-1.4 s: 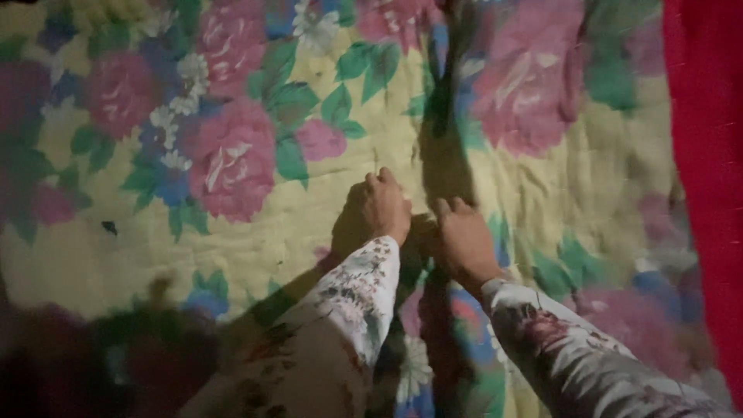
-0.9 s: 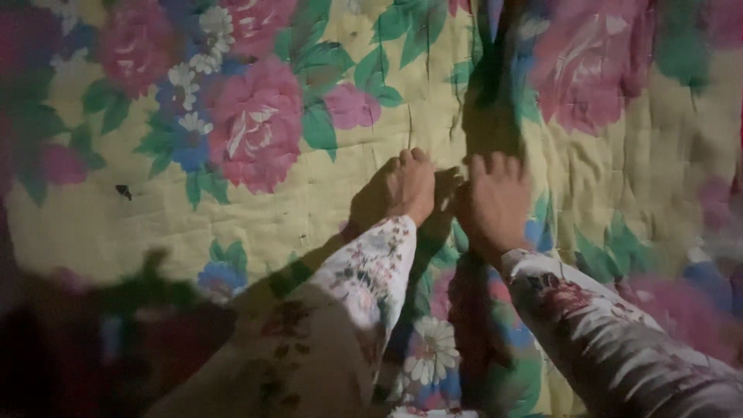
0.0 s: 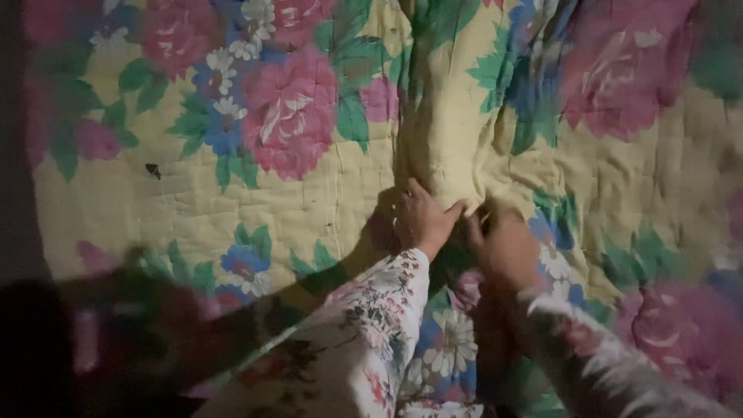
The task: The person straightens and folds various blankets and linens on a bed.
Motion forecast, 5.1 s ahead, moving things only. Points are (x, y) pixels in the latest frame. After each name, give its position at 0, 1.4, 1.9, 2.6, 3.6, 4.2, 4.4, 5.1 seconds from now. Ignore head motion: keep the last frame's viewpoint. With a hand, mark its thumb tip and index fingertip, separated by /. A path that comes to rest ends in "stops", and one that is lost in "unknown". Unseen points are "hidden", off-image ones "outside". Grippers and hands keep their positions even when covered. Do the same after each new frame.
yellow floral quilt: (430, 145) (402, 175) (409, 181) (405, 174) (449, 126) (398, 149) (382, 168) (343, 161)
left hand: (464, 202)/(414, 177) (403, 253)/(394, 240) (392, 274)/(385, 254) (445, 255)/(413, 216) (441, 115)/(466, 57) (371, 146)/(354, 109) (346, 162)/(327, 135) (304, 155)/(297, 134)
right hand: (468, 215)/(483, 212) (468, 311)/(489, 299) (440, 330)/(491, 308) (416, 348)/(463, 322) (429, 165)/(453, 143) (375, 207)/(383, 177) (349, 237)/(375, 202) (339, 193)/(363, 181)

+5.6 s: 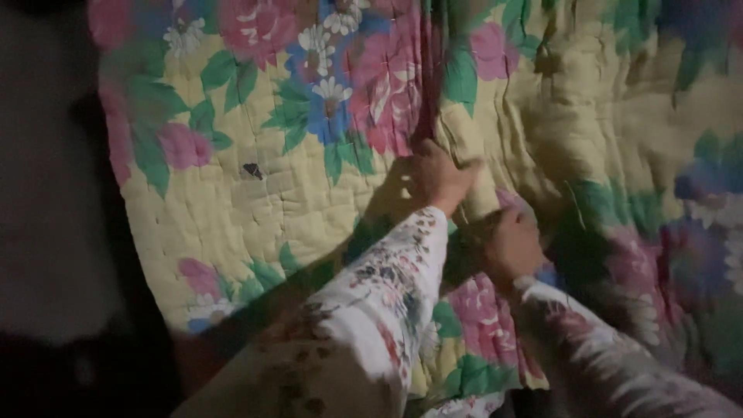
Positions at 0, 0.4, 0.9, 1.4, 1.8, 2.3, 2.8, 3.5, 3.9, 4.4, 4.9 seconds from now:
yellow floral quilt: (476, 128) (469, 147) (484, 160) (487, 173) (494, 175) (495, 175) (501, 140) (499, 112) (504, 108) (490, 118) (452, 147)
left hand: (472, 158)/(424, 139) (500, 189)/(438, 157) (489, 201)/(437, 175) (496, 236)/(460, 209) (483, 227)/(450, 203) (478, 240)/(445, 213) (479, 181)/(425, 151) (457, 123)/(428, 101) (464, 82)/(432, 66) (410, 118)/(374, 98) (376, 151)/(374, 146)
right hand: (473, 230)/(498, 203) (489, 228)/(504, 226) (490, 272)/(523, 263) (530, 303)/(542, 295) (485, 310)/(507, 296) (479, 342)/(516, 307) (493, 240)/(522, 219) (512, 175)/(525, 160) (515, 143)/(546, 116) (443, 186)/(458, 147) (393, 213)/(416, 173)

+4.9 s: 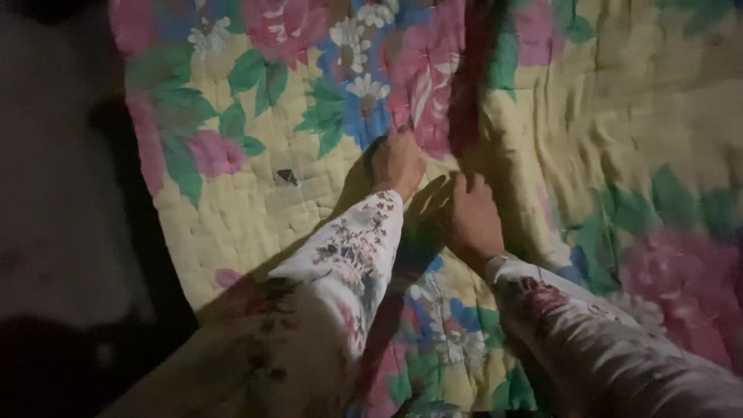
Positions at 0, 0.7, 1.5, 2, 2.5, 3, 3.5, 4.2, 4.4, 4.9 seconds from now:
yellow floral quilt: (499, 145) (452, 159) (439, 192) (462, 191) (445, 204) (417, 191) (385, 227) (410, 199) (405, 202) (397, 209)
left hand: (415, 152)/(411, 145) (408, 165)/(371, 145) (415, 242)/(373, 211) (413, 269)/(378, 233) (367, 284)/(338, 267) (313, 268)/(313, 260) (293, 288)/(295, 272) (289, 284)/(323, 266) (307, 281)/(313, 275) (314, 283)/(319, 279)
right hand: (436, 217)/(460, 174) (396, 240)/(433, 213) (389, 291)/(428, 273) (411, 316)/(425, 303) (369, 351)/(386, 323) (361, 318)/(368, 309) (311, 329)/(322, 339) (340, 340)/(360, 320) (339, 335)/(355, 321) (333, 354)/(357, 334)

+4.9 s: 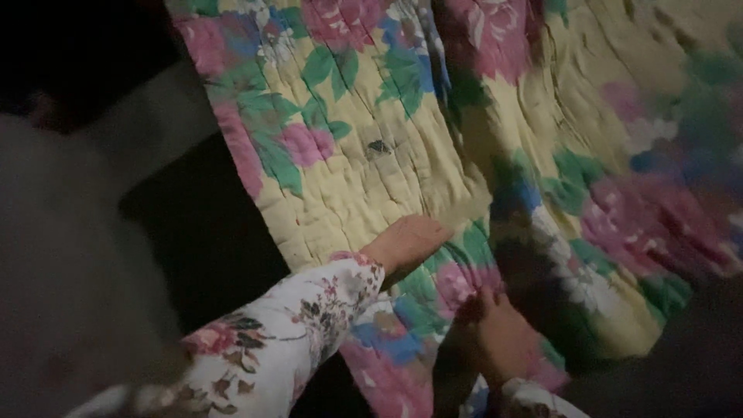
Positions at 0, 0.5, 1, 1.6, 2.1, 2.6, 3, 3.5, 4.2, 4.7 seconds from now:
yellow floral quilt: (499, 139) (455, 177) (446, 184) (455, 213) (434, 224) (416, 196) (420, 182) (439, 155) (398, 139) (362, 89)
left hand: (435, 241)/(439, 237) (414, 248)/(422, 242) (409, 277)/(416, 252) (386, 282)/(404, 269) (341, 306)/(372, 261) (277, 238)/(323, 222) (305, 214)/(307, 205) (246, 198)/(272, 169) (225, 137)/(244, 130) (211, 118)/(233, 98)
right hand: (471, 325)/(485, 298) (460, 311)/(469, 317) (386, 334)/(427, 325) (375, 341)/(393, 331) (343, 363)/(381, 339) (295, 313)/(335, 276) (328, 290)/(350, 274) (270, 277)/(303, 236) (292, 192)/(300, 194) (223, 170)/(261, 144)

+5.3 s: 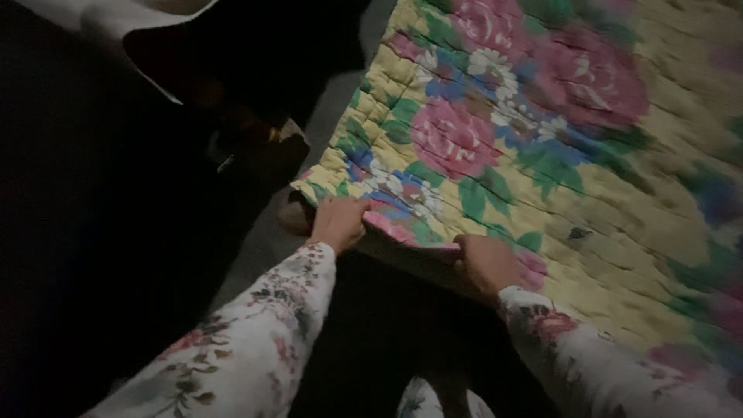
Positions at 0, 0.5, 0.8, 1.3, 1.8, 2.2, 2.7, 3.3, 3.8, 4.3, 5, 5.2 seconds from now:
yellow floral quilt: (563, 168) (558, 148) (557, 130) (531, 112) (507, 124) (512, 113) (517, 107) (504, 119) (491, 108) (499, 114) (512, 67) (520, 67)
left hand: (357, 221)/(368, 209) (368, 197)/(365, 197) (373, 196)/(367, 196) (375, 196)/(363, 199) (383, 207)/(381, 204) (361, 145)/(352, 132) (354, 135)/(339, 129) (387, 105)/(377, 109) (388, 98)/(384, 109) (400, 55)/(391, 49) (430, 18)/(416, 23) (418, 18)/(413, 24)
right hand: (457, 263)/(457, 252) (454, 257)/(463, 245) (408, 247)/(426, 216) (387, 207)/(396, 208) (392, 219)/(403, 215) (387, 178)/(389, 191) (381, 182)/(396, 194) (346, 140)/(375, 143) (369, 113)/(383, 109) (361, 105)/(381, 104) (381, 58)/(388, 62) (376, 59)/(391, 67)

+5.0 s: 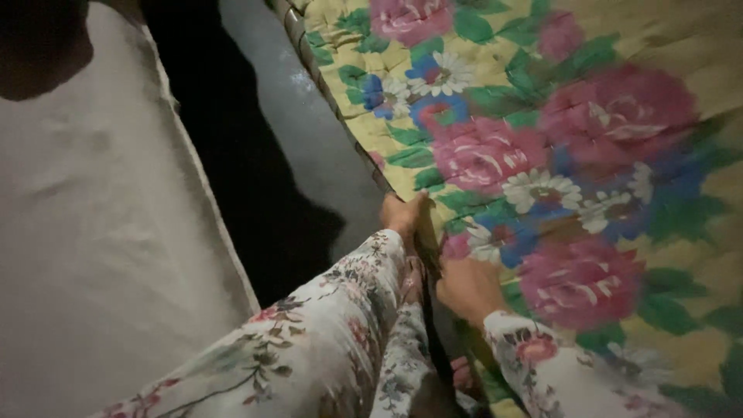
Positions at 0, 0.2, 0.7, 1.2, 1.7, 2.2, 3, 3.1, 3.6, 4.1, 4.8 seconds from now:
yellow floral quilt: (569, 180) (575, 172) (547, 151) (545, 134) (472, 75) (481, 40) outside outside outside outside outside
left hand: (426, 194)/(405, 199) (416, 204)/(405, 203) (417, 183)/(409, 185) (387, 168)/(373, 178) (359, 95)/(351, 104) (351, 66)/(332, 79) (319, 50)/(310, 58) (312, 34)/(301, 46) outside outside outside
right hand: (445, 281)/(448, 272) (441, 284)/(454, 272) (429, 248)/(437, 243) (406, 224)/(426, 200) (376, 153)/(394, 131) (369, 137)/(389, 121) (367, 61)/(373, 61) (358, 39)/(368, 37) (300, 19)/outside outside outside

